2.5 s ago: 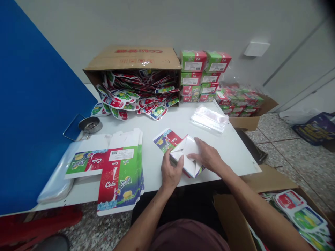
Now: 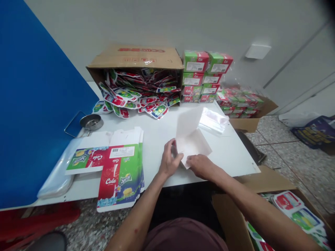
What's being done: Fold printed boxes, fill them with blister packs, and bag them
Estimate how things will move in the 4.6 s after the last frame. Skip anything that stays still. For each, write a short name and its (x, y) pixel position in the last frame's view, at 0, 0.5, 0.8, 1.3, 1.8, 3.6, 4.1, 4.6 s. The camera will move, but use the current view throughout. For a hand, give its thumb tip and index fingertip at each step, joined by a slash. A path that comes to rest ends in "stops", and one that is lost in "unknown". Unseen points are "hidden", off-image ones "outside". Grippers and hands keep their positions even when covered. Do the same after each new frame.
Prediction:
red and green printed Cola/Sprite box: (192, 147) (188, 146) (190, 146) (182, 139) (185, 138) (206, 138) stops
bunch of red and green blister packs: (122, 98) (122, 98) (122, 98) (122, 98) (122, 98) (117, 99) (124, 100) (157, 121)
left hand: (181, 154)/(176, 140) (175, 146)/(172, 137) (173, 137)/(173, 131) (164, 144)/(172, 142) (175, 145)/(175, 136) (121, 99)/(102, 100) (125, 94)/(118, 99) (155, 117)/(146, 117)
right hand: (193, 165)/(190, 168) (184, 164)/(187, 167) (184, 161)/(185, 165) (173, 154)/(172, 155) (178, 144)/(177, 142) (189, 159)/(185, 153) unknown

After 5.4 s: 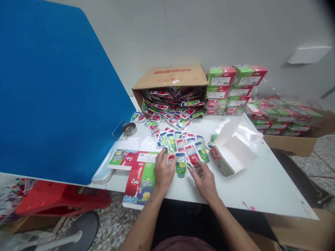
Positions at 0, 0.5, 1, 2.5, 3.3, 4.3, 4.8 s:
bunch of red and green blister packs: (182, 153) (174, 160) (172, 169) (177, 164) (182, 177) (182, 182) (179, 181)
left hand: (176, 158)/(172, 155) (169, 153)/(168, 153) (169, 164)/(171, 164) (181, 173)/(181, 172) (183, 179)/(181, 176) (184, 184)/(180, 178) (183, 185)/(180, 179)
right hand: (192, 170)/(195, 163) (192, 167)/(196, 156) (175, 188)/(171, 176) (189, 162)/(186, 160) (188, 141)/(200, 138) (196, 163)/(188, 158) (189, 150)/(191, 150)

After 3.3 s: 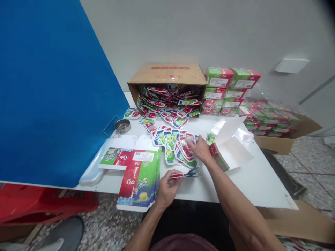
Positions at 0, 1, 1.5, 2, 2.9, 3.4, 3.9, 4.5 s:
left hand: (182, 178)/(180, 174) (183, 183)/(179, 176) (183, 184)/(179, 177) (183, 182)/(174, 167) (184, 182)/(180, 177) (183, 183)/(167, 162) (183, 185)/(176, 173) (184, 186)/(176, 173)
right hand: (187, 139)/(198, 136) (196, 161)/(188, 156) (187, 149)/(188, 148) (192, 168)/(184, 167) (190, 155)/(189, 144) (194, 167)/(189, 167) (182, 154)/(187, 145) (194, 164)/(186, 163)

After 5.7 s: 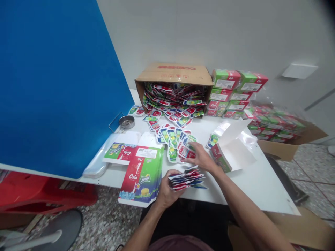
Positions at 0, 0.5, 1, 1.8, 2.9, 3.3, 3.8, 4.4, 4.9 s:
left hand: (188, 188)/(180, 175) (188, 188)/(175, 163) (188, 188)/(180, 172) (189, 188)/(181, 168) (190, 193)/(179, 167) (190, 194)/(179, 168) (190, 192)/(179, 169) (190, 193)/(169, 161) (190, 192)/(178, 170)
right hand: (186, 157)/(187, 145) (196, 164)/(187, 169) (189, 152)/(184, 147) (193, 149)/(188, 147) (179, 136)/(182, 137) (166, 141)/(172, 136) (170, 142)/(171, 136) (192, 165)/(188, 164) (189, 149)/(192, 146)

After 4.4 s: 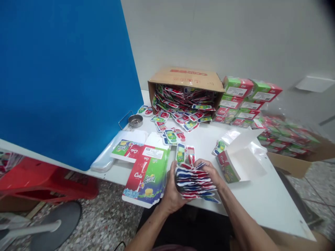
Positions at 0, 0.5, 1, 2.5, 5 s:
bunch of red and green blister packs: (195, 182) (192, 183) (193, 181) (193, 179) (195, 174)
left hand: (195, 199)/(175, 163) (195, 197)/(184, 173) (194, 197)/(185, 174) (193, 195)/(184, 170) (196, 187)/(182, 164)
right hand: (198, 169)/(194, 169) (194, 153)/(197, 151) (184, 158)/(185, 153) (196, 168)/(193, 164) (205, 160)/(196, 161)

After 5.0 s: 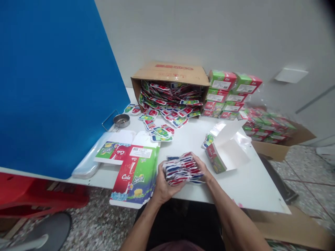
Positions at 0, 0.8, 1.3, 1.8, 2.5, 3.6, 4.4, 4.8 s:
red and green printed Cola/Sprite box: (226, 155) (226, 155) (226, 155) (225, 150) (222, 152) (200, 166) stops
bunch of red and green blister packs: (184, 169) (244, 144) (233, 145) (227, 143) (222, 148) (202, 165) (201, 164) (200, 161)
left hand: (185, 182)/(170, 162) (250, 142)/(243, 142) unknown
right hand: (193, 155)/(185, 157) (249, 144)/(244, 140) (235, 146)/(235, 142) (227, 149)/(231, 140) (229, 149)/(226, 145) (214, 169)/(211, 156) (209, 156)/(212, 144) (203, 166)/(198, 154)

